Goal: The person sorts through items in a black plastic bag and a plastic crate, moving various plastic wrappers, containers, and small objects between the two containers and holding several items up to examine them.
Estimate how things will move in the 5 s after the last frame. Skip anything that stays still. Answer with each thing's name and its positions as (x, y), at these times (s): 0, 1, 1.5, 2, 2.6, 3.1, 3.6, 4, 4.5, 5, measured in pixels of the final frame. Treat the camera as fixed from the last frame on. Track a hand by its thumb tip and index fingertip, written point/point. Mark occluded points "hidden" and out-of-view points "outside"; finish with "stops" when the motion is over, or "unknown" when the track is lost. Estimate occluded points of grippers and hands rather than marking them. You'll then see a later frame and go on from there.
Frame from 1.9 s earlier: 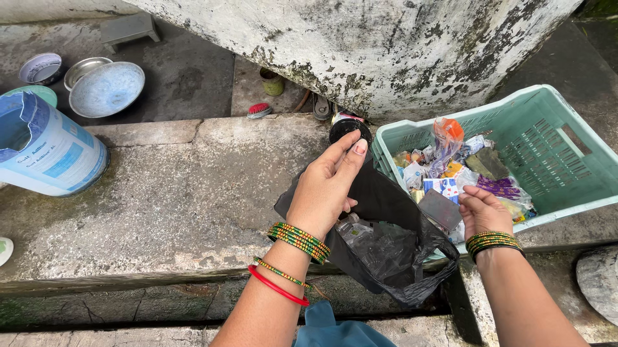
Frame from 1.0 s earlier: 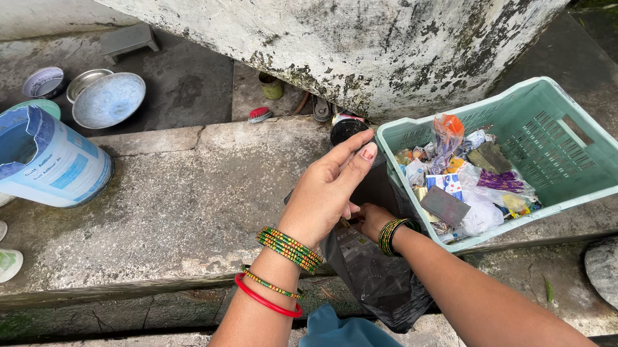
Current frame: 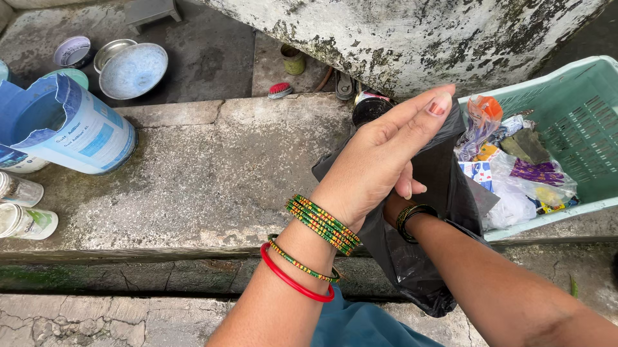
black plastic bag: (417, 217) (424, 193) (409, 199) (422, 229) (409, 254) (404, 231) (400, 208) (415, 209) (393, 189) (388, 166)
pale yellow clothespin: hidden hidden hidden hidden (378, 205) (381, 204) (402, 205) (399, 213) (515, 192) (493, 199)
left hand: (436, 110)/(451, 94) (413, 110)/(432, 102) (399, 110)/(417, 100) (398, 117)/(409, 107) (401, 107)/(404, 96) (400, 111)/(399, 99) (400, 108)/(384, 91) (402, 113)/(380, 89) (382, 101)/(363, 79) (368, 97)/(348, 74)
right hand: (387, 208)/(387, 204) (388, 214)/(391, 203) (370, 202)/(376, 195) (373, 193)/(380, 188) (392, 200)/(387, 189) (404, 198)/(394, 199) (428, 208)/(426, 194) (421, 220)/(412, 207) (530, 212)/(523, 183) (497, 212)/(506, 198)

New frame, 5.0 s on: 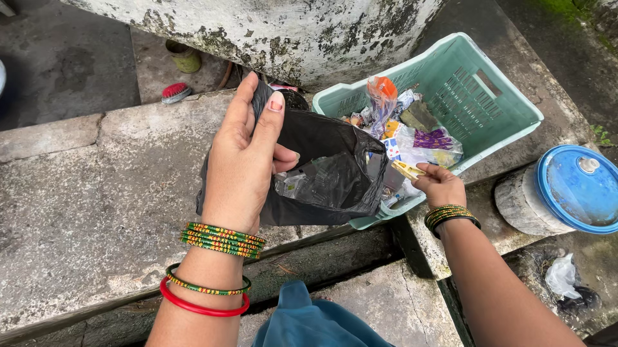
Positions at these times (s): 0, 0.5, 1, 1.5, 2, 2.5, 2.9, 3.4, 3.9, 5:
black plastic bag: (314, 169) (332, 176) (317, 177) (336, 182) (328, 197) (349, 202) (345, 199) (338, 195) (338, 181) (351, 224)
pale yellow clothespin: (408, 172) (399, 167) (391, 164) stops
clear ribbed plastic bottle: hidden (299, 186) (302, 193) (306, 199) (306, 202) hidden hidden hidden hidden hidden
left hand: (278, 103)/(252, 78) (280, 113)/(253, 90) (287, 124)/(258, 103) (237, 119)/(260, 116) (254, 115)/(277, 108) (274, 112)/(304, 105) (273, 88)/(313, 89) (265, 74)/(314, 80) (273, 73)/(309, 82) (299, 107)/(311, 101)
right hand: (414, 182)/(418, 168) (395, 186)/(406, 170) (391, 179)/(402, 159) (397, 153)/(408, 138) (324, 183)/(320, 175) (304, 202)/(293, 192) (322, 198)/(309, 194) (332, 198)/(318, 191) (331, 203)/(315, 193) (323, 208)/(322, 200)

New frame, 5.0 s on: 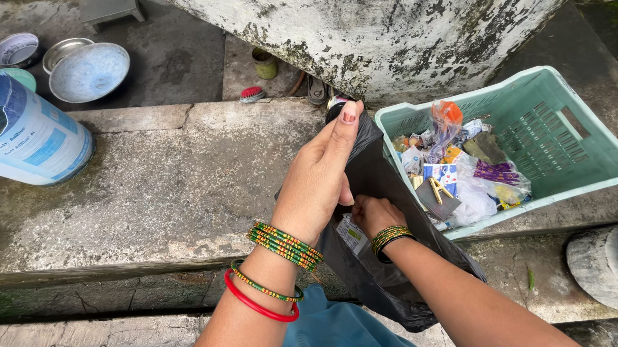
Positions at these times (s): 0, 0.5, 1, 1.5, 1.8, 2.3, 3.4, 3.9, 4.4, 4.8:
black plastic bag: (381, 231) (359, 209) (372, 201) (386, 209) (382, 206) (375, 200) (397, 212) (383, 215) (380, 216) (378, 213)
white printed packet: (351, 234) (394, 208) (466, 175) (446, 180) (448, 183) (452, 187) stops
clear ribbed plastic bottle: hidden hidden (334, 207) (348, 213) hidden hidden hidden hidden hidden (361, 208)
left hand: (351, 114)/(363, 112) (329, 120)/(334, 121) (336, 115)/(338, 111) (343, 118)/(342, 110) (343, 120)/(342, 112) (338, 121)/(339, 115) (357, 107)/(380, 105) (343, 99)/(366, 104) (351, 106)/(365, 113) (350, 112)/(354, 111)
right hand: (356, 219)/(357, 211) (429, 208)/(429, 192) (481, 196)/(491, 191) (462, 207)/(461, 198) (454, 211)/(453, 201) (473, 168)/(469, 166) (369, 221)/(358, 212) (382, 222)/(373, 210) (364, 218)/(368, 199) (385, 216)/(381, 195)

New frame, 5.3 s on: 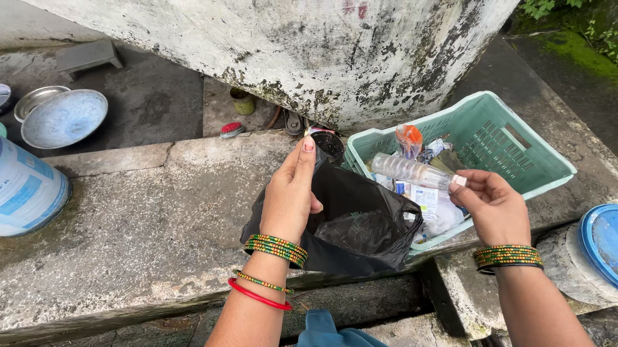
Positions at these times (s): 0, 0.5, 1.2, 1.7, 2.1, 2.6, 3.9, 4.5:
black plastic bag: (348, 220) (350, 219) (350, 215) (348, 211) (354, 212) (345, 221) (381, 207) (373, 198)
white printed packet: (424, 202) (424, 202) (427, 202) (435, 213) (426, 215) (418, 216) stops
clear ribbed plastic bottle: (415, 173) (437, 188) (396, 195) hidden hidden hidden hidden hidden
left hand: (310, 144)/(311, 140) (303, 149)/(302, 143) (300, 153)/(298, 148) (303, 154)/(302, 148) (305, 154)/(305, 149) (300, 157)/(303, 152) (345, 131)/(356, 129) (341, 88)/(351, 97)
right hand: (451, 189)/(455, 177) (462, 211)/(469, 209) (412, 232)/(424, 228) (409, 237)/(425, 229) (425, 237)/(432, 229) (443, 199)/(447, 195) (346, 198)/(360, 179) (348, 186)/(350, 187)

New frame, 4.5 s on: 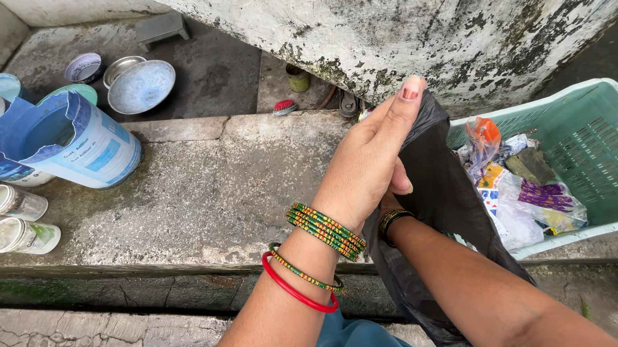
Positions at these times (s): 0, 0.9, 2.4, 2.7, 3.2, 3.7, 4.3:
black plastic bag: (435, 212) (430, 222) (387, 241) (393, 230) (413, 233) (418, 240) (410, 223)
frosted plastic bottle: hidden hidden (424, 231) (504, 204) (505, 228) (497, 228) (495, 226)
left hand: (414, 79)/(421, 88) (404, 107)/(420, 111) (371, 142)/(375, 138) (376, 141)/(377, 137) (381, 145)/(380, 137) (384, 153)/(382, 144) (386, 149)/(381, 144)
right hand: (398, 183)/(401, 185) (366, 208)/(366, 202) (440, 256)/(450, 214) (538, 231)/(555, 204) (522, 243)/(540, 235) (502, 243)/(527, 242) (481, 247)/(525, 239)

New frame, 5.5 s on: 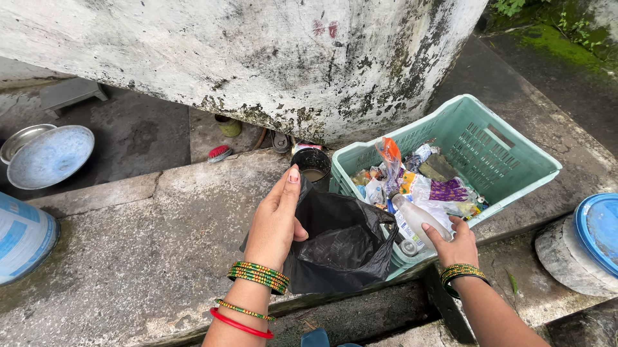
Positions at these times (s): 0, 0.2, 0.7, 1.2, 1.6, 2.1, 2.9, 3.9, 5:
black plastic bag: (336, 239) (335, 240) (332, 248) (330, 242) (335, 245) (340, 247) (346, 237) (353, 238) (368, 227)
frosted plastic bottle: (422, 220) (420, 219) (422, 222) (421, 222) (423, 223) (421, 222) (419, 220) (413, 210) hidden
left hand: (295, 174)/(296, 169) (291, 174)/(295, 169) (288, 175)/(294, 170) (291, 172)/(297, 167) (292, 174)/(298, 169) (298, 173)/(304, 169) (306, 170)/(310, 168) (311, 170)/(314, 165) (312, 161)/(319, 158)
right hand: (424, 226)/(454, 219) (426, 231)/(452, 221) (429, 238)/(452, 226) (430, 239)/(452, 228) (431, 243)/(451, 232) (429, 244)/(447, 232) (432, 234)/(451, 220) (408, 198)/(409, 186) (339, 265)/(315, 252)

